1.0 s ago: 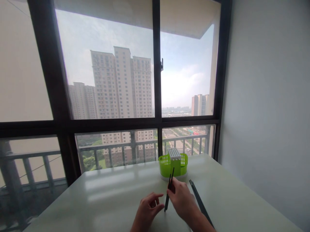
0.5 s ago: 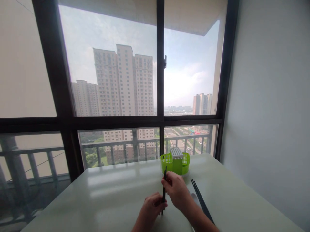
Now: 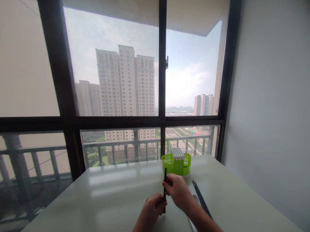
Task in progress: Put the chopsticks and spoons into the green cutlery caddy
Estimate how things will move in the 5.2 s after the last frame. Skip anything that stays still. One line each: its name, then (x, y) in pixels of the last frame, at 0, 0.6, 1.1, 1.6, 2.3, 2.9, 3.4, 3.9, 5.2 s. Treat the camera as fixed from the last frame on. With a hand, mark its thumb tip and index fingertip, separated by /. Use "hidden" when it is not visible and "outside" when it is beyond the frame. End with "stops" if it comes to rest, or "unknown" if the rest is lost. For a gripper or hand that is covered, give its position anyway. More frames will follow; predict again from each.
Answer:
pair of black chopsticks: (165, 191) (164, 175) (167, 153) stops
pair of black chopsticks: (203, 203) (203, 203) (203, 203) (203, 203) (203, 203) (203, 203) hidden hidden (166, 189)
left hand: (165, 203)/(164, 208) (162, 195)/(162, 192) (160, 194)/(162, 200) (161, 195)/(162, 202) (161, 195)/(162, 202) (160, 194)/(161, 200) (161, 194)/(161, 200) (160, 194)/(161, 200) (165, 203)/(166, 206)
right hand: (165, 184)/(165, 188) (166, 160)/(167, 163) (168, 144)/(167, 145) (169, 148)/(171, 148) (171, 143)/(172, 145) unknown

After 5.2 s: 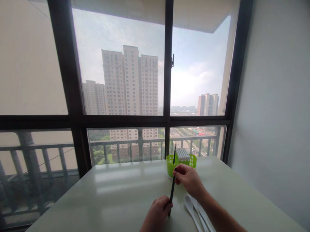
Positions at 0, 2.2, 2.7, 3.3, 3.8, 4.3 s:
pair of black chopsticks: (172, 191) (174, 155) stops
pair of black chopsticks: hidden (211, 200) (190, 180) (175, 195) (176, 176) (174, 154)
left hand: (170, 205)/(171, 209) (167, 201)/(170, 203) (172, 203)/(173, 196) (173, 212)/(175, 215) (169, 202)/(171, 198) (167, 201)/(170, 203)
right hand: (173, 173)/(174, 174) (209, 195)/(205, 194) (189, 173)/(189, 173) (176, 193)/(177, 192) (179, 157)/(180, 160) (174, 143)/(173, 145)

